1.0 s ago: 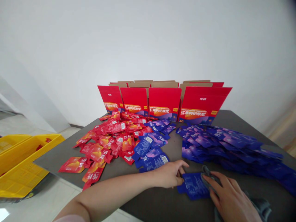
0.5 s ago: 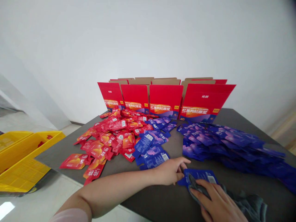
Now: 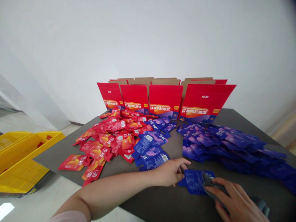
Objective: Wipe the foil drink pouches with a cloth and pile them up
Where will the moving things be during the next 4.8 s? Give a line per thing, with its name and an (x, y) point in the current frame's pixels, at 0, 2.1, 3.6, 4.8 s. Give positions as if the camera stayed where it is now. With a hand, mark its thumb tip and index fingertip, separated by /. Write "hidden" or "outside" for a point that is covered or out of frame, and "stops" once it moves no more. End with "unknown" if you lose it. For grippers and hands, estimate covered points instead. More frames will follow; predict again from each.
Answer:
grey cloth: (222, 190) (241, 196) (229, 187) (229, 189)
blue foil drink pouch: (198, 182) (201, 180) (213, 140) hidden
blue foil drink pouch: (155, 161) (155, 161) (155, 161) (192, 180)
left hand: (183, 180)/(192, 166) (180, 178)/(191, 164) (209, 135)/(211, 132) (200, 181)/(204, 158)
right hand: (215, 197)/(205, 185) (242, 200)/(231, 190) (229, 186)/(224, 173) (229, 188)/(224, 174)

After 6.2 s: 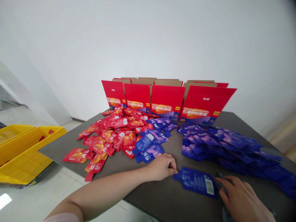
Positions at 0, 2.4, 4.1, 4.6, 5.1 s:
grey cloth: (224, 194) (220, 192) (222, 195) (228, 188) (229, 188)
blue foil drink pouch: (198, 182) (203, 185) (199, 184) (202, 180) (208, 182)
left hand: (178, 174)/(175, 171) (188, 193)/(186, 191) (182, 186)/(182, 185) (178, 175)/(184, 175) (199, 193)/(200, 172)
right hand: (221, 188)/(215, 178) (209, 193)/(204, 181) (218, 197)/(208, 183) (226, 187)/(219, 178) (229, 192)/(218, 181)

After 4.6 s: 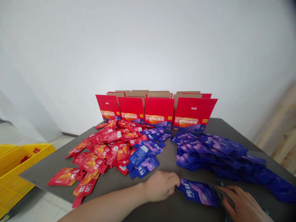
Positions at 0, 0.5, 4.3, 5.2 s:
grey cloth: (226, 199) (226, 198) (232, 211) (236, 213)
blue foil drink pouch: (139, 155) (139, 155) (202, 201) (201, 199)
left hand: (175, 189)/(181, 188) (197, 208)/(196, 183) (190, 204)/(192, 197) outside
right hand: (224, 197)/(216, 188) (227, 203)/(215, 191) (226, 208)/(219, 193) (229, 213)/(221, 198)

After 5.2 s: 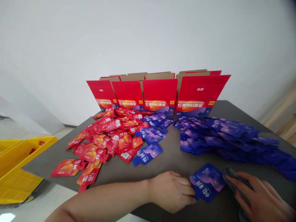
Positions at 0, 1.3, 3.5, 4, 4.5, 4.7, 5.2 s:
grey cloth: (240, 191) (226, 188) hidden hidden (225, 185) (219, 190) (212, 183)
blue foil drink pouch: (208, 183) (206, 182) (211, 179) (193, 179) (199, 179) (195, 178) (195, 179)
left hand: (189, 206)/(195, 204) (187, 206)/(193, 203) (198, 185)/(197, 183) (188, 174)/(189, 174) (181, 182)/(190, 172) (178, 180)/(189, 170) (179, 182)/(191, 174)
right hand: (233, 191)/(225, 178) (221, 189)/(210, 176) unknown

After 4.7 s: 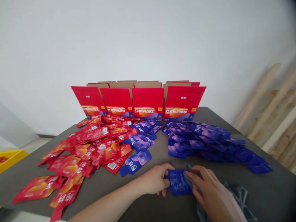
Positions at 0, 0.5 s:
grey cloth: (203, 192) (198, 187)

